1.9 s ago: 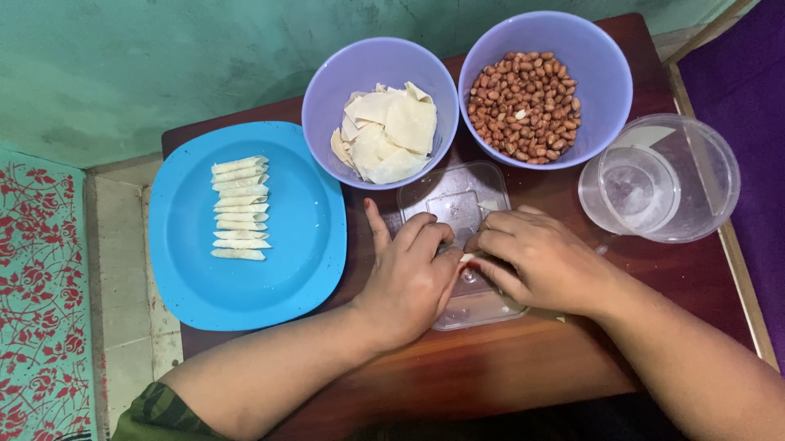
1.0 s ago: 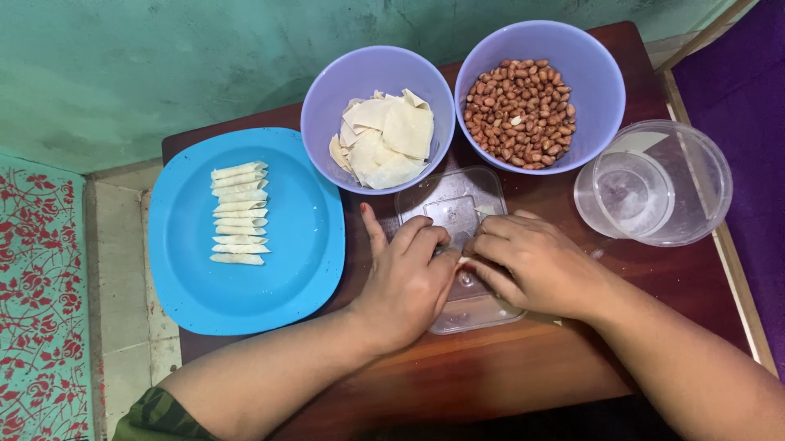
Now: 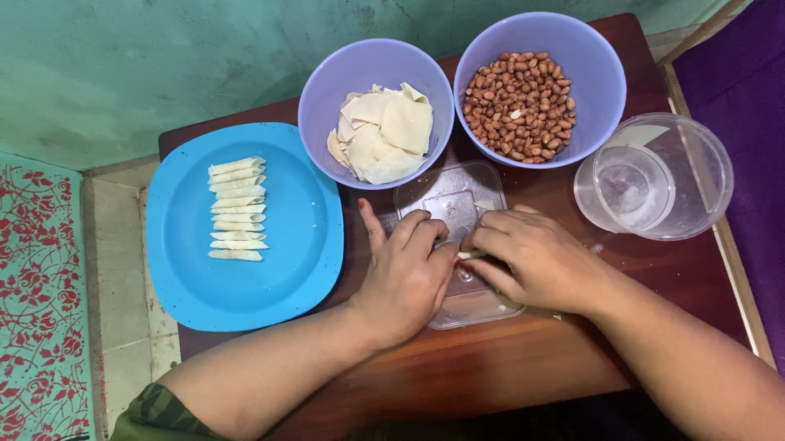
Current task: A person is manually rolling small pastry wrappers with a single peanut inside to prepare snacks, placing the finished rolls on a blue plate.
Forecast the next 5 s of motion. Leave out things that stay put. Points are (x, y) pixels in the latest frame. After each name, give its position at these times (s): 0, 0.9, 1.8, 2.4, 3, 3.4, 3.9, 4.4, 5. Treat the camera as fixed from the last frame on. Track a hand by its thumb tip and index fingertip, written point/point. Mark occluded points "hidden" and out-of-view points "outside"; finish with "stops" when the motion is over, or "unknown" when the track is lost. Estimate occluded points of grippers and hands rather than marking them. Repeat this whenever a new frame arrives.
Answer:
small rolled pastry wrapper: (464, 255) (459, 256) (460, 257) (464, 255) (462, 256) (469, 265) (476, 272) (456, 276) (454, 274)
left hand: (454, 254)/(451, 247) (457, 256)/(454, 246) (461, 260)/(455, 248) (455, 254)/(453, 247) (443, 255)/(440, 247) (454, 270)/(449, 264) (465, 273)/(459, 270) (460, 287)/(453, 271) (432, 241)/(413, 252)
right hand: (471, 263)/(481, 252) (473, 254)/(483, 254) (470, 256)/(484, 254) (478, 254)/(483, 253) (480, 273)/(467, 250) (478, 285)/(462, 253) (476, 280)/(478, 269) (470, 276)/(472, 271) (469, 275)/(473, 270)

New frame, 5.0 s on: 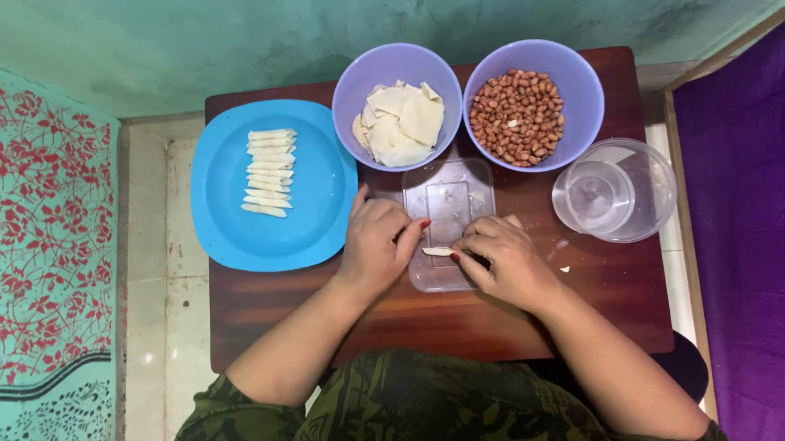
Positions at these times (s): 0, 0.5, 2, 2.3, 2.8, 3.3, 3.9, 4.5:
small rolled pastry wrapper: (442, 251) (454, 250) stops
left hand: (426, 221)/(410, 229) (446, 252)/(444, 251) (445, 262)/(446, 257) (444, 263)/(448, 258) (445, 262)/(448, 255) (444, 263)/(450, 256) (444, 264)/(452, 252) (452, 259)/(449, 254)
right hand: (454, 253)/(458, 250) (456, 261)/(455, 242) (596, 208)/(602, 210) (677, 247)/(621, 187) (483, 287)/(471, 249) (475, 284)/(463, 244) (491, 287)/(475, 246) (470, 275)/(474, 258)

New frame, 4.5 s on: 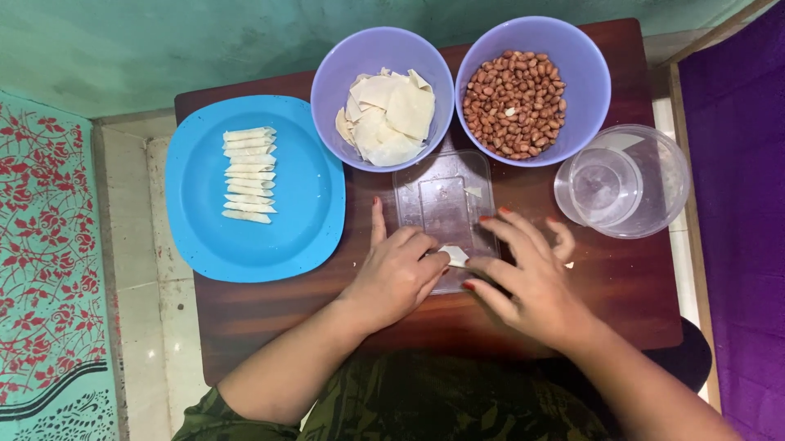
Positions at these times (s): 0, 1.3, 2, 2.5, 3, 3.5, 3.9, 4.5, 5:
small rolled pastry wrapper: (453, 256) (452, 253) (453, 263) (447, 290) (440, 280) (428, 286) (375, 282) (205, 242) (225, 255)
small rolled pastry wrapper: (247, 217) (247, 217) (247, 217) (247, 217) (247, 217) (247, 217) (247, 217) (247, 217) (235, 236)
left hand: (445, 265)/(442, 259) (450, 255)/(446, 250) (446, 261)/(440, 258) (443, 276)/(450, 285) (435, 287)/(441, 276) (417, 288)/(410, 298) (357, 296)/(358, 288) (207, 264)/(204, 250) (225, 263)/(228, 253)
right hand: (465, 282)/(469, 264) (454, 255)/(459, 250) (456, 274)/(455, 260) (456, 287)/(457, 283) (445, 283)/(448, 277) (430, 287)/(431, 282) (427, 305)/(421, 274) (426, 303)/(422, 280) (425, 302)/(420, 281)

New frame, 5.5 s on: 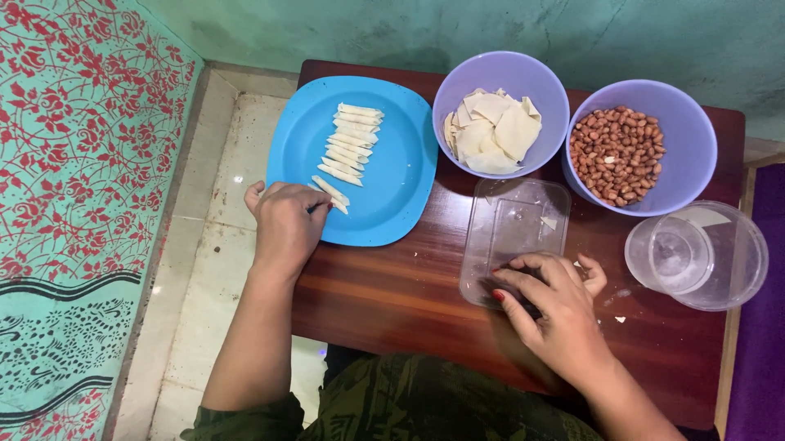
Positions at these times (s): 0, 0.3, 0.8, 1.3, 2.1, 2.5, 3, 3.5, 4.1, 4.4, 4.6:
small rolled pastry wrapper: (334, 203) (338, 205) (334, 194) (339, 188) (341, 186) stops
small rolled pastry wrapper: (331, 190) (335, 192) (338, 186) (342, 175) stops
flat square pastry wrapper: hidden hidden hidden hidden hidden hidden hidden hidden (526, 119) (525, 193) (524, 249)
left hand: (326, 207)/(328, 204) (326, 208)/(332, 201) (333, 198)/(335, 193) (326, 199)/(327, 192) (359, 215)/(340, 177) (353, 205)/(337, 152) (491, 125)/(503, 118) (501, 119)/(508, 125) (523, 110)/(531, 113) (529, 217)/(540, 220) (516, 229)/(516, 235)
right hand: (499, 298)/(499, 277) (496, 300)/(496, 280) (497, 302)/(495, 284) (502, 302)/(499, 284) (515, 302)/(515, 281) (534, 303)/(530, 281) (537, 303)/(536, 293) (547, 292)/(548, 284) (550, 291)/(550, 284) (566, 287)/(564, 280) (563, 281)/(561, 272)

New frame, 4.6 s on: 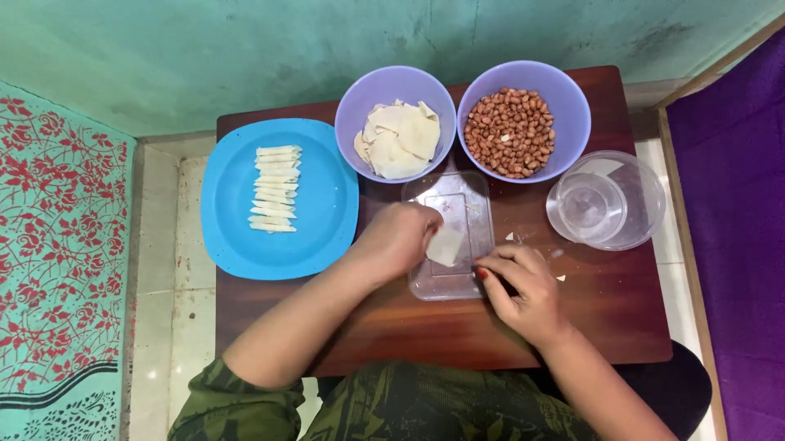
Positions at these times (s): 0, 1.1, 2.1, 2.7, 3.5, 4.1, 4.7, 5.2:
flat square pastry wrapper: (444, 246) (442, 240) (449, 228) (451, 228) (448, 243) (448, 249) stops
single reddish-brown peanut: hidden hidden hidden hidden hidden (488, 231) (441, 262) hidden
left hand: (431, 230)/(434, 236) (434, 270)/(430, 245) (433, 270)/(440, 241) (433, 262)/(439, 240) (438, 266)/(440, 249) (445, 271)/(442, 254) (440, 275)/(450, 239) (438, 269)/(438, 259)
right hand: (480, 268)/(476, 260) (460, 274)/(460, 245) (565, 150)/(562, 126) (492, 119)/(490, 111) (511, 126)/(500, 127) (498, 230)/(493, 233) (444, 263)/(457, 259) (456, 262)/(451, 259)

